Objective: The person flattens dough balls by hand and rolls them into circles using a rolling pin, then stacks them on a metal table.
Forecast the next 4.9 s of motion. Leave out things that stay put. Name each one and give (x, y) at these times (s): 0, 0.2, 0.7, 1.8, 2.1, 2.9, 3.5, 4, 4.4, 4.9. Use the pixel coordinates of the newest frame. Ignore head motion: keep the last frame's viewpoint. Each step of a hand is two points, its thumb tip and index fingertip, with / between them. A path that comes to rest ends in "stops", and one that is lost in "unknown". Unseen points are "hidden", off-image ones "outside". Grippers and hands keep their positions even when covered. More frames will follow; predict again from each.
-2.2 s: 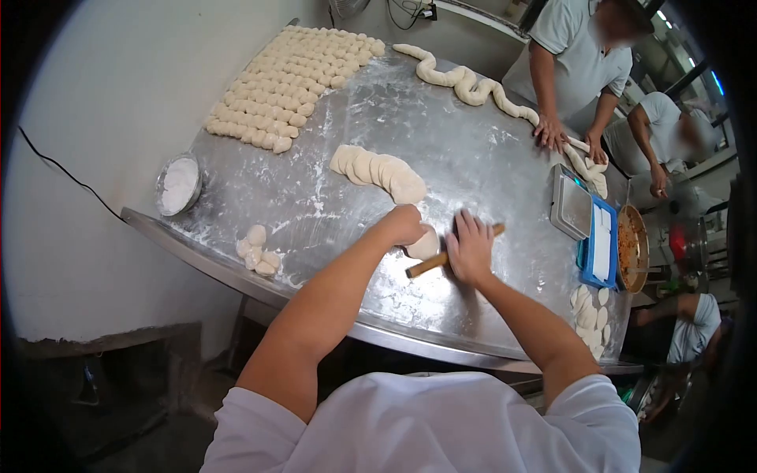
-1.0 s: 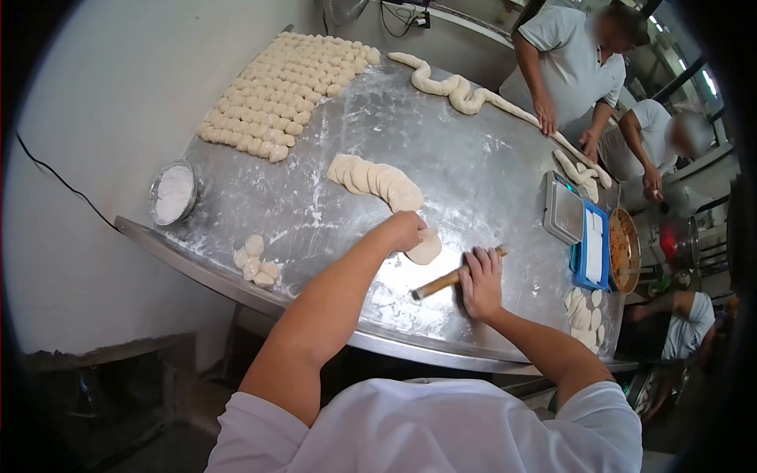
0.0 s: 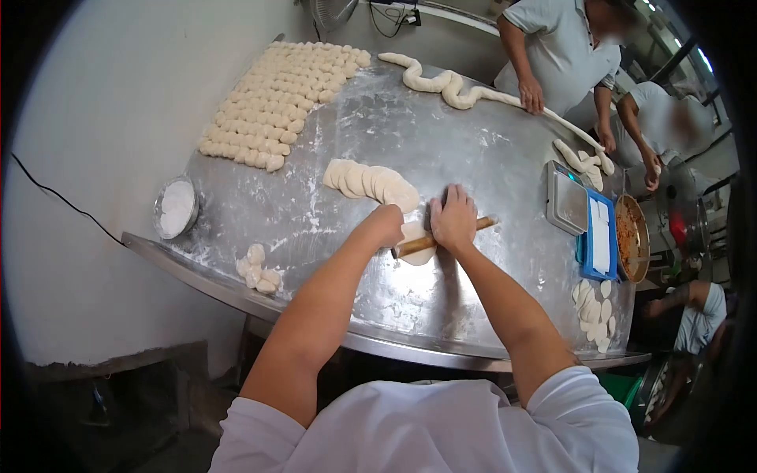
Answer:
wooden rolling pin: (445, 236) (455, 266) (457, 255) (458, 254) (451, 264) (439, 268) (439, 276) (439, 276) (460, 274) (471, 276)
flat dough circle: (414, 244) (414, 246) (403, 201) stops
piece of dough: hidden hidden hidden (387, 255) (411, 260) (401, 267) (409, 263) (415, 258) (415, 258) (435, 256)
left hand: (396, 235)/(396, 232) (400, 245)/(399, 235) (348, 163)/(337, 158) (368, 264)/(364, 251) (391, 274)/(391, 252) (380, 267)/(372, 243) (373, 254)/(376, 241) (356, 248)/(360, 230) (378, 265)/(378, 251) (462, 239)/(446, 238)
right hand: (435, 201)/(453, 185) (454, 273)/(461, 248) (454, 266)/(464, 238) (451, 267)/(457, 240) (428, 292)/(421, 261) (398, 282)/(398, 257) (385, 264)/(376, 246) (430, 250)/(424, 233) (476, 276)/(467, 266) (467, 288)/(468, 263)

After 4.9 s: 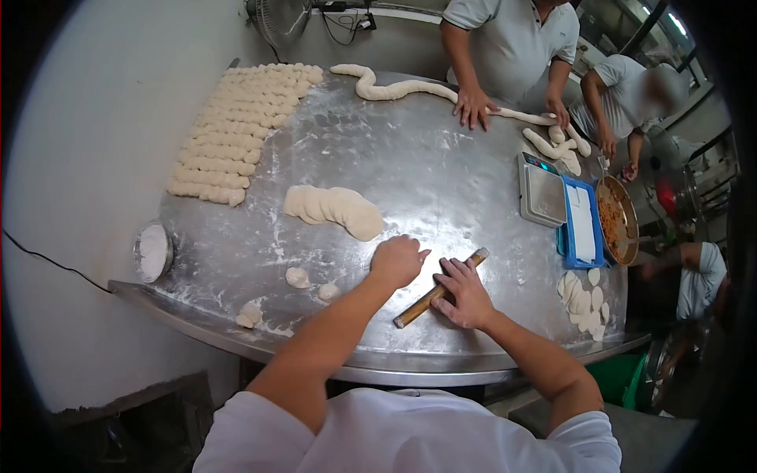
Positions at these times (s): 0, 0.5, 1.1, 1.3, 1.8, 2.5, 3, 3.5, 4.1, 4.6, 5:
wooden rolling pin: (441, 289) (442, 275) (432, 265) (422, 257) (422, 255) (441, 287) (438, 288) (427, 273) (439, 275) stops
piece of dough: (394, 278) (413, 271) (401, 266) (399, 267) (393, 262) (401, 264) (400, 265) (394, 264) (376, 228) stops
piece of dough: (328, 291) (328, 291) (328, 291) (328, 291) (328, 291) hidden hidden hidden (331, 292) (389, 286) (398, 289)
left hand: (428, 252)/(412, 252) (410, 267)/(400, 255) (403, 262)/(388, 264) (402, 246)/(386, 249) (395, 254)/(387, 252) (405, 261)/(393, 257) (397, 264)/(388, 259) (392, 251)/(384, 247) (323, 291)/(327, 272) (406, 274)/(386, 275) (425, 263)/(411, 259)
right hand: (438, 301)/(437, 276) (429, 264)/(436, 238) (421, 245)/(430, 218) (409, 227)/(424, 201) (410, 223)/(427, 196) (443, 286)/(447, 262) (439, 291)/(442, 265) (423, 256)/(427, 239) (441, 281)/(443, 258) stops

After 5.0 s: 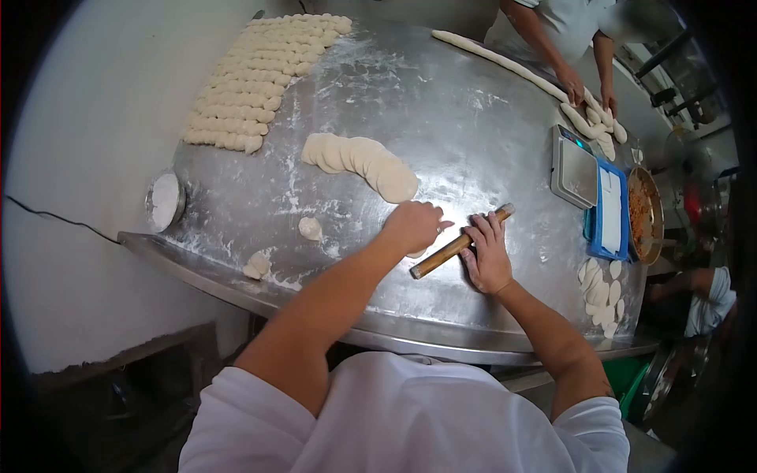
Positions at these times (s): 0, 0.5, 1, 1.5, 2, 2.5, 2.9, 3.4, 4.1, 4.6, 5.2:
wooden rolling pin: (462, 242) (457, 242) (461, 253) (466, 259) (463, 259) (461, 256) (440, 226) (439, 229) (457, 248) (457, 247) (456, 258)
piece of dough: (415, 250) (437, 235) (431, 243) (430, 236) (428, 233) (427, 231) (419, 233) (414, 224) (404, 185) stops
piece of dough: (310, 228) (310, 228) (310, 228) (310, 228) (310, 228) (310, 228) (310, 228) (310, 228) (354, 231) (400, 252) (424, 260)
left hand: (446, 226)/(432, 219) (441, 248)/(421, 241) (426, 242)/(413, 241) (421, 238)/(410, 239) (420, 237)/(409, 236) (414, 228)/(409, 229) (418, 215)/(405, 217) (411, 224)/(400, 217) (362, 247)/(356, 228) (430, 224)/(412, 223) (429, 255)/(418, 248)
right hand: (464, 251)/(468, 228) (444, 221)/(457, 193) (461, 240)/(465, 214) (470, 253)/(471, 229) (466, 253)/(467, 230) (467, 251)/(469, 228) (423, 190)/(432, 175) (427, 198)/(440, 176) (455, 242)/(461, 219) (454, 242)/(461, 219) (455, 250)/(462, 223)

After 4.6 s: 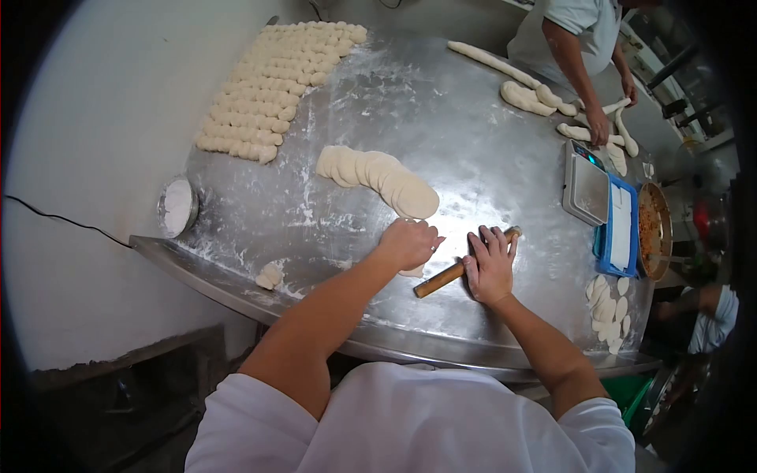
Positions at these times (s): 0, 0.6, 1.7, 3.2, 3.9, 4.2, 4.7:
wooden rolling pin: (468, 264) (466, 275) (469, 280) (465, 278) (474, 278) (479, 273) (478, 271)
piece of dough: (412, 267) (435, 276) (433, 258) (430, 251) (423, 213) stops
left hand: (443, 241)/(424, 239) (441, 271)/(429, 263) (435, 258)/(418, 261) (423, 246)/(418, 241) (429, 209)/(421, 197) (315, 211)/(294, 197) (386, 271)/(373, 254)
right hand: (465, 259)/(473, 237) (466, 267)/(474, 240) (474, 273)/(480, 249) (471, 270)/(486, 246) (474, 276)/(484, 249) (479, 272)/(486, 244) (479, 270)/(488, 242)

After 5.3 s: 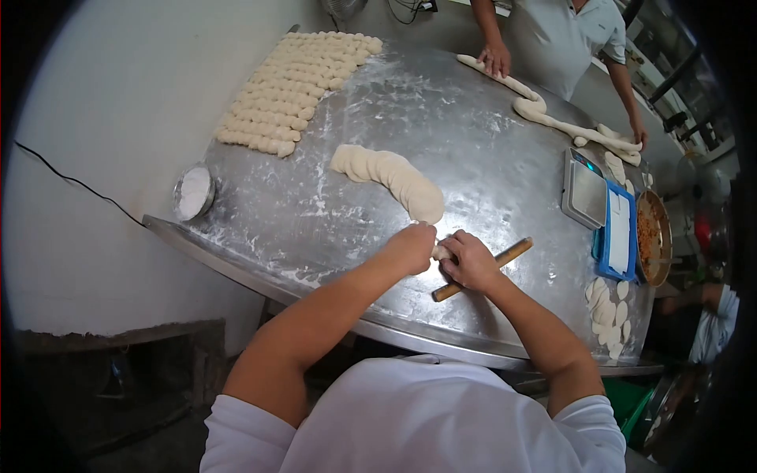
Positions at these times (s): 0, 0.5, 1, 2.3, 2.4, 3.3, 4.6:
wooden rolling pin: (483, 270) (483, 274) (492, 271) (480, 257) (473, 238) (484, 266) (484, 265)
piece of dough: (441, 251) (446, 253) (451, 254) (451, 249) (451, 242) (446, 247) (434, 208)
left hand: (424, 254)/(428, 243) (465, 239)/(449, 239) (470, 233)/(462, 225) (453, 252)/(434, 250) (452, 243)/(432, 242) (446, 243)/(437, 241) (374, 259)/(367, 238)
right hand: (446, 261)/(443, 247) (485, 282)/(491, 255) (489, 275)/(498, 250) (480, 244)/(490, 222) (462, 203)/(480, 184) (487, 263)/(492, 240) (487, 264)/(497, 237)

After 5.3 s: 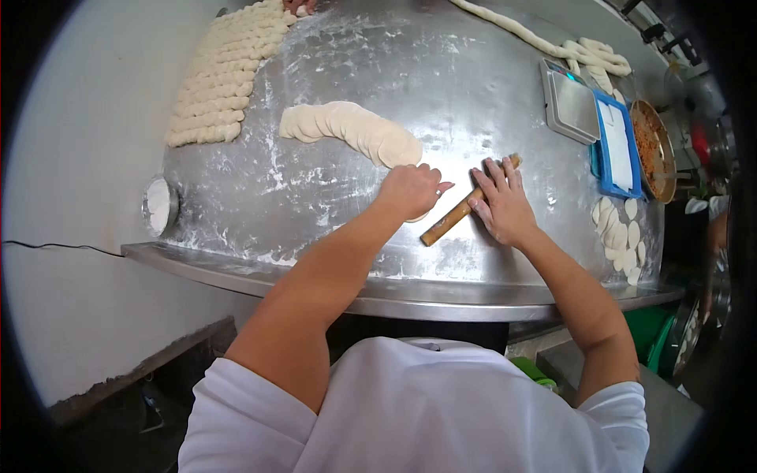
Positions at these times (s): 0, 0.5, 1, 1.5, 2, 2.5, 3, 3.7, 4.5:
piece of dough: (415, 214) (433, 209) (427, 206) (430, 199) (426, 192) (428, 192) (427, 187) (426, 196) (401, 153)
left hand: (449, 186)/(429, 182) (437, 210)/(423, 199) (429, 194)/(418, 199) (434, 194)/(423, 197) (426, 188)/(415, 189) (429, 183)/(417, 184) (428, 179)/(418, 178) (426, 194)/(416, 193) (401, 148)/(377, 127)
right hand: (474, 199)/(479, 171) (460, 194)/(471, 163) (482, 208)/(483, 180) (477, 209)/(483, 178) (470, 194)/(474, 169) (466, 191)/(468, 165) (454, 178)/(465, 149) (472, 201)/(480, 171) (441, 187)/(455, 154)

